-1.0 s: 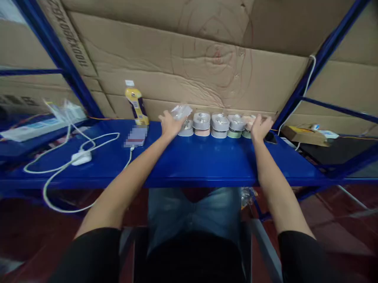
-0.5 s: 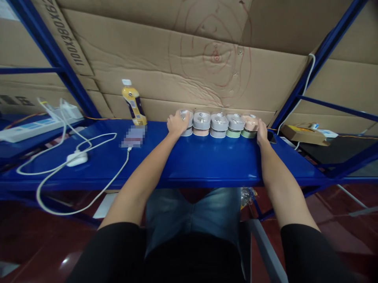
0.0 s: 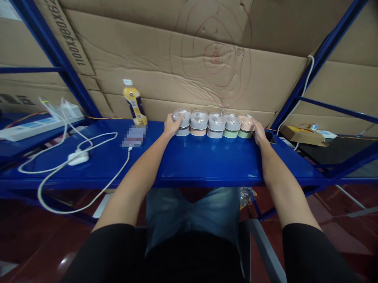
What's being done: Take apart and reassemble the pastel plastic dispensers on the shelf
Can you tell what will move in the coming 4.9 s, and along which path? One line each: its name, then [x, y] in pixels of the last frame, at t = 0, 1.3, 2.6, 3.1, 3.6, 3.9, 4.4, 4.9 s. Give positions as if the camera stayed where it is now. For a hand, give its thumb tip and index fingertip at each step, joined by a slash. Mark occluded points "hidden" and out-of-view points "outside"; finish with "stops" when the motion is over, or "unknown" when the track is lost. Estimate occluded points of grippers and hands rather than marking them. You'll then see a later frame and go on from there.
pink plastic dispenser: [246, 123] [238, 119] [235, 120] [212, 125] [203, 146] [203, 146] [199, 144] [188, 139]
green plastic dispenser: [245, 134] [233, 133] [229, 129] stops
grey plastic dispenser: [232, 122] [220, 121] [216, 120] stops
green plastic dispenser: [230, 134] [218, 133] [214, 132] stops
grey plastic dispenser: [216, 122] [202, 121] [198, 120] stops
grey plastic dispenser: [215, 134] [201, 133] [198, 133] stops
grey plastic dispenser: [182, 119] [167, 118] [163, 117] stops
grey plastic dispenser: [183, 131] [170, 131] [161, 130] stops
grey plastic dispenser: [199, 120] [184, 119] [180, 119] stops
pink plastic dispenser: [198, 132] [184, 131] [180, 131] stops
left hand: [183, 116]/[176, 116] [165, 113]/[154, 111] [161, 114]/[151, 114] [198, 127]/[194, 114] [202, 158]/[202, 134] [201, 159]/[202, 132] [197, 146]/[196, 146] [187, 147]/[183, 141]
right hand: [253, 119]/[250, 121] [233, 126]/[243, 116] [232, 126]/[241, 117] [221, 135]/[217, 117] [198, 158]/[195, 138] [204, 151]/[202, 136] [222, 147]/[219, 133] [222, 148]/[218, 135]

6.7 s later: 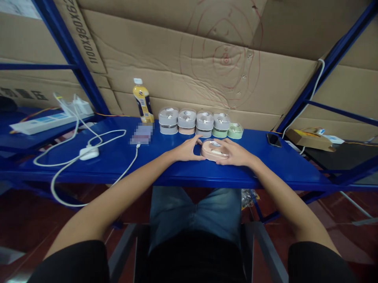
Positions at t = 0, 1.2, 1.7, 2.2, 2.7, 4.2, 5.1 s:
pink plastic dispenser: [216, 151] [250, 132] stops
green plastic dispenser: [235, 130] [235, 130] [241, 150] [207, 148] [208, 145] [207, 149] [236, 131]
left hand: [205, 161]/[206, 136] [205, 156]/[205, 143] [207, 159]/[206, 141] [206, 163]/[206, 133] [204, 150]/[203, 147] [204, 162]/[207, 138] [202, 153]/[203, 143]
right hand: [217, 165]/[213, 140] [237, 141]/[233, 128] [230, 149]/[238, 139] [204, 158]/[202, 138] [223, 142]/[223, 134] [205, 159]/[202, 139] [244, 136]/[243, 130]

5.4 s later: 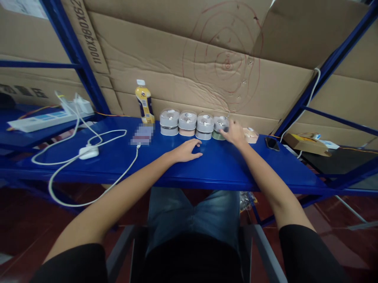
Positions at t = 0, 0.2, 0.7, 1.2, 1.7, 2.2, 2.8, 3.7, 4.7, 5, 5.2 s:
grey plastic dispenser: [221, 123] [220, 123] [225, 119] [205, 148] [207, 150] [196, 142] [209, 149] [207, 150] [208, 150] [206, 149] [206, 147]
left hand: [203, 154]/[203, 146] [202, 154]/[203, 146] [202, 147]/[200, 132] [203, 161]/[204, 138] [204, 157]/[204, 152] [194, 148]/[188, 144] [207, 164]/[204, 134] [205, 165]/[204, 133] [206, 166]/[207, 135] [205, 164]/[206, 139] [203, 159]/[202, 134]
right hand: [222, 130]/[229, 122] [215, 130]/[223, 120] [225, 130]/[227, 115] [205, 162]/[201, 139] [219, 144]/[220, 134] [225, 155]/[223, 140] [206, 159]/[203, 139] [202, 159]/[198, 140] [202, 160]/[199, 142] [204, 164]/[200, 141] [208, 161]/[204, 139]

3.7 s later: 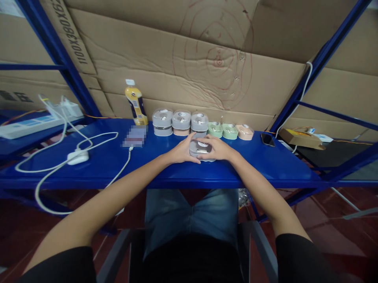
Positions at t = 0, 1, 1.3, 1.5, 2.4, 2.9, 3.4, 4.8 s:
grey plastic dispenser: [202, 149] [203, 149] [201, 148] [201, 146] [245, 124] stops
green plastic dispenser: [215, 130] [215, 130] [215, 130] [215, 130] [215, 130] [211, 129] [213, 141] [193, 140]
left hand: [200, 164]/[199, 131] [201, 165]/[202, 134] [200, 163]/[201, 138] [199, 158]/[196, 133] [196, 146]/[195, 131] [196, 146]/[195, 133] [197, 147]/[195, 134] [191, 148]/[187, 143]
right hand: [198, 158]/[193, 140] [198, 159]/[194, 141] [200, 163]/[195, 140] [203, 159]/[199, 137] [241, 125]/[257, 120] [207, 135]/[213, 119] [210, 135]/[219, 132] [218, 147]/[222, 137]

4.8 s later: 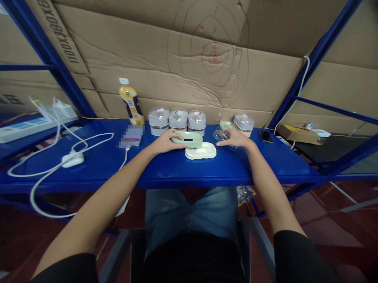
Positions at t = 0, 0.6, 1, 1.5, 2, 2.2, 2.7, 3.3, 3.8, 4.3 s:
green plastic dispenser: [188, 139] [200, 145] [199, 146] [199, 147] [211, 142] [215, 138] [213, 134] [210, 126] stops
grey plastic dispenser: [197, 119] [197, 119] [197, 119] [197, 119] [197, 119] [197, 119] [196, 120] [203, 114] [197, 138] [198, 147]
left hand: [188, 147]/[185, 142] [203, 161]/[197, 131] [203, 160]/[197, 130] [202, 160]/[197, 132] [195, 150]/[194, 137] [196, 150]/[194, 138] [195, 150]/[194, 139] [195, 145]/[192, 135] [194, 143]/[194, 132] [197, 157]/[199, 140]
right hand: [216, 145]/[220, 135] [199, 157]/[193, 135] [197, 160]/[191, 138] [198, 159]/[192, 138] [217, 153]/[216, 135] [215, 145]/[220, 132] [204, 131]/[204, 117] [207, 123]/[208, 108] [205, 149]/[196, 131] [204, 138]/[205, 127]

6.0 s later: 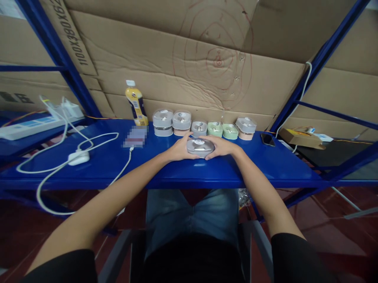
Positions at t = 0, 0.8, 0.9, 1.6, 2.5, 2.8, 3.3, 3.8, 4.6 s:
grey plastic dispenser: [200, 146] [231, 122] stops
grey plastic dispenser: [199, 128] [199, 128] [199, 128] [200, 139] [204, 147] [199, 138] [197, 140] [204, 147] [201, 135]
left hand: [200, 158]/[196, 133] [197, 147]/[196, 138] [197, 147]/[196, 137] [205, 150]/[202, 139] [202, 156]/[203, 144] [196, 145]/[195, 143] [197, 147]/[194, 138] [205, 159]/[201, 135] [202, 143]/[198, 133]
right hand: [204, 160]/[195, 139] [226, 126]/[240, 120] [227, 126]/[241, 120] [238, 121]/[238, 120] [213, 134]/[215, 129] [217, 131]/[219, 130] [215, 139]/[218, 129] [202, 158]/[197, 139] [209, 140]/[210, 134]

